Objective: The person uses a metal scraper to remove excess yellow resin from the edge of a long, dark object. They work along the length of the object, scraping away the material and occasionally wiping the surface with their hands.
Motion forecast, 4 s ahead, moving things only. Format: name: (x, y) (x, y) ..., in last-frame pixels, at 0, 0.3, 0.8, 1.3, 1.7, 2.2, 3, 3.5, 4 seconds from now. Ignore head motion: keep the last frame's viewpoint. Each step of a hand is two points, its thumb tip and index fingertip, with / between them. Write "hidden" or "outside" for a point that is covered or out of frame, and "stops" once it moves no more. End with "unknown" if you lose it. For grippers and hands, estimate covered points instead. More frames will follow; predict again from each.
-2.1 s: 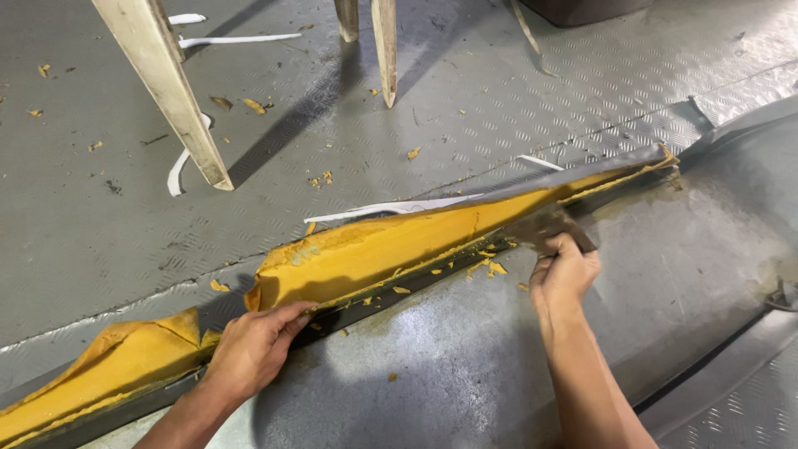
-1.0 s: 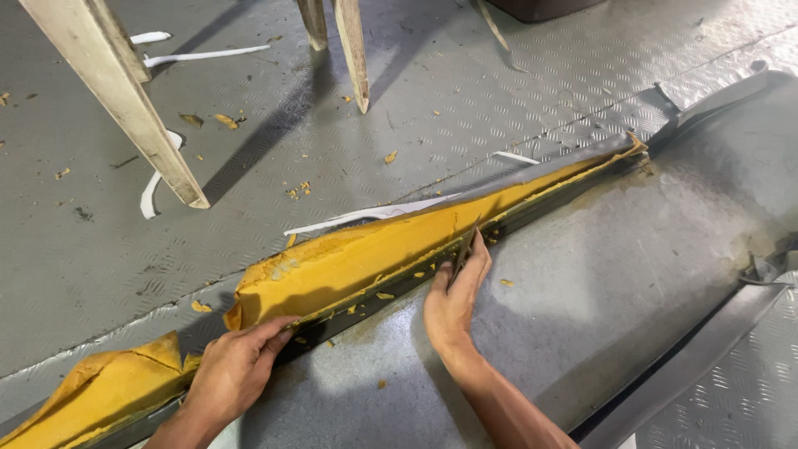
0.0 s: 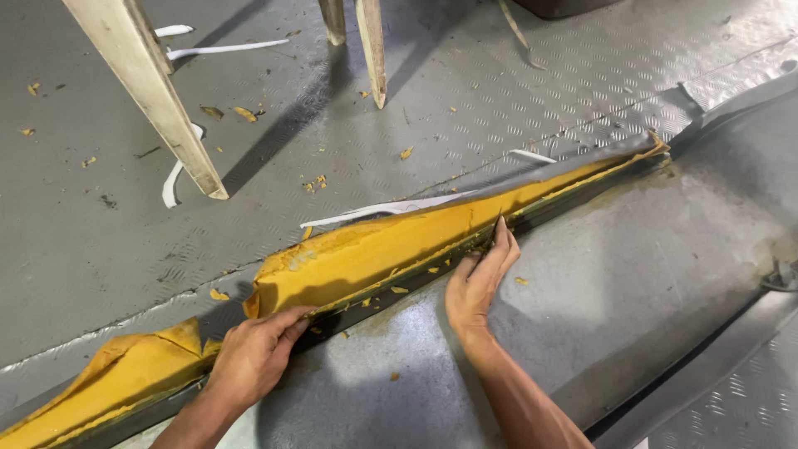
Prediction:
flat metal scraper: (487, 241) (541, 207) (526, 216) (510, 232) (535, 229) (497, 239) (525, 217) (534, 215) (566, 204)
right hand: (473, 266)/(499, 227) (512, 226)/(554, 192) (506, 231)/(544, 199) (494, 240)/(532, 204) (515, 241)/(548, 217) (480, 255)/(511, 219) (508, 236)/(537, 203) (524, 217)/(554, 194) (550, 213)/(580, 184)

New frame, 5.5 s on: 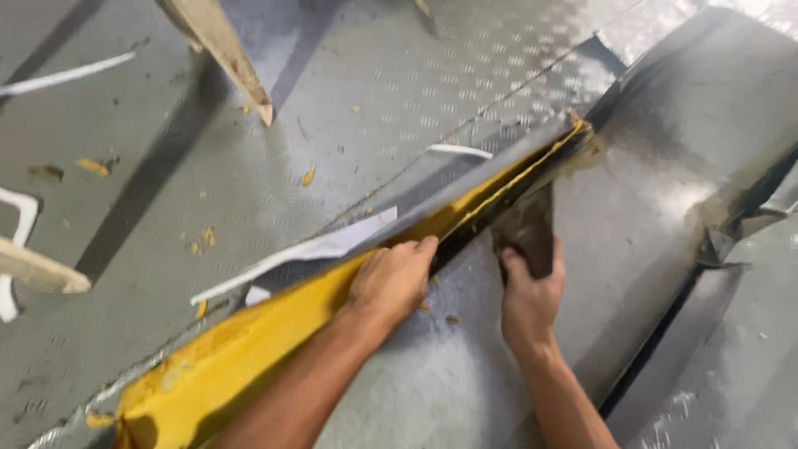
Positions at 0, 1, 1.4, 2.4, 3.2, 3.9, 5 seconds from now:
flat metal scraper: (527, 227) (551, 225) (535, 225) (501, 208) (490, 202) (571, 212) (506, 219)
left hand: (420, 265)/(423, 261) (502, 189)/(500, 183) (484, 209)/(475, 203) (424, 282)/(442, 244) (423, 278)/(442, 239) (508, 192)/(494, 188) (390, 384)/(382, 379)
right hand: (511, 260)/(528, 231) (534, 241)/(552, 216) (515, 241)/(535, 207) (481, 232)/(511, 192) (472, 225)/(499, 194) (564, 225)/(581, 196) (492, 237)/(511, 194)

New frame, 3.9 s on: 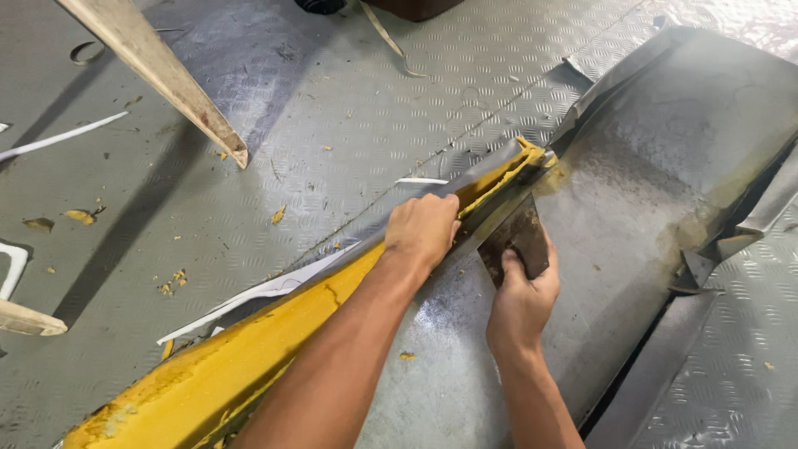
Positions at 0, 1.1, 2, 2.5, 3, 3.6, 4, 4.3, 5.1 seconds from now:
flat metal scraper: (515, 241) (443, 252) (491, 244) (504, 259) (482, 267) (489, 265) (430, 253) (431, 245) (430, 246)
left hand: (456, 223)/(445, 219) (318, 429)/(313, 423) (393, 277)/(386, 268) (447, 219)/(444, 218) (351, 314)/(333, 309) (450, 225)/(442, 228) (394, 275)/(402, 256) (363, 314)/(378, 286) (362, 312)/(378, 282)
right hand: (508, 254)/(525, 225) (430, 270)/(447, 226) (489, 263)/(502, 227) (504, 264)/(518, 232) (492, 271)/(502, 242) (498, 271)/(506, 241) (421, 258)/(452, 224) (418, 253)/(451, 222) (423, 238)/(452, 214)

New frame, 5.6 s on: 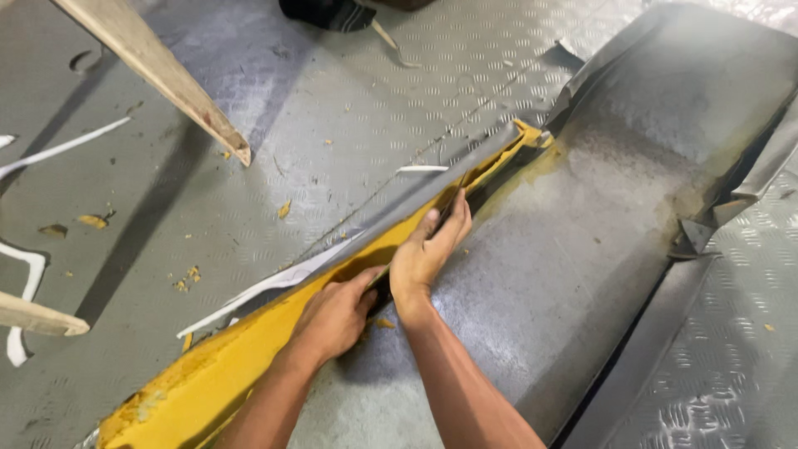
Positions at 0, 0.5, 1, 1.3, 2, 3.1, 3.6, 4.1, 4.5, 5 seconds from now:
flat metal scraper: (444, 215) (453, 220) (510, 172) (498, 204) (455, 227) (465, 219) (465, 210) (459, 226) (466, 216) (482, 197)
right hand: (437, 226)/(464, 203) (444, 207)/(471, 187) (500, 184)/(517, 167) (483, 213)/(496, 194) (455, 234)/(475, 190) (456, 228)/(479, 179) (452, 232)/(479, 192) (446, 238)/(468, 195) (455, 225)/(476, 181) (469, 219)/(489, 175)

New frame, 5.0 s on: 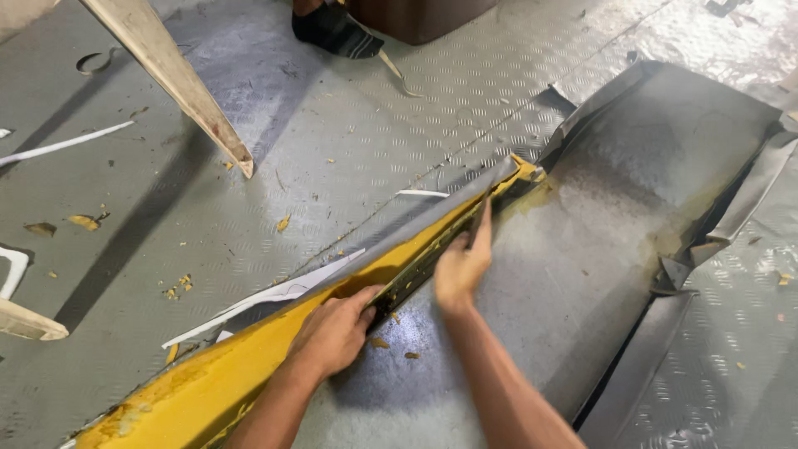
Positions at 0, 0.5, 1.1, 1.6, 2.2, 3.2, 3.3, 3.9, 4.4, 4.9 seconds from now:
flat metal scraper: (478, 221) (497, 206) (488, 209) (518, 187) (508, 204) (528, 173) (521, 192) (524, 178) (520, 184) (527, 175)
right hand: (464, 241)/(486, 200) (489, 225)/(506, 186) (477, 229)/(496, 187) (498, 205)/(514, 175) (506, 213)/(517, 176) (516, 195)/(534, 156) (512, 205)/(527, 170) (510, 204)/(527, 165) (510, 201)/(527, 164) (515, 196)/(533, 160)

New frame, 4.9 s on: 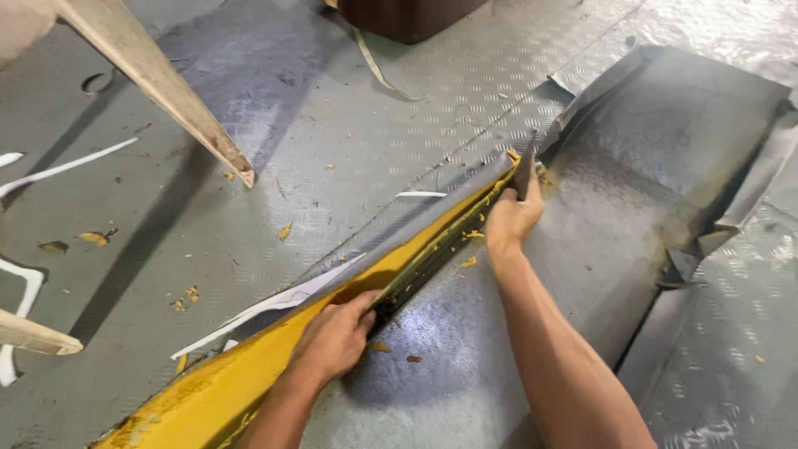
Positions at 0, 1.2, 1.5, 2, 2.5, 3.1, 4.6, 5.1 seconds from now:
flat metal scraper: (524, 170) (515, 261) (512, 285) stops
right hand: (512, 192)/(529, 154) (543, 227)/(530, 174) (523, 183)/(525, 204) (517, 161)/(533, 173) (524, 160)/(542, 159) (531, 149)/(531, 167) (530, 155)/(531, 170) (530, 173)/(537, 182)

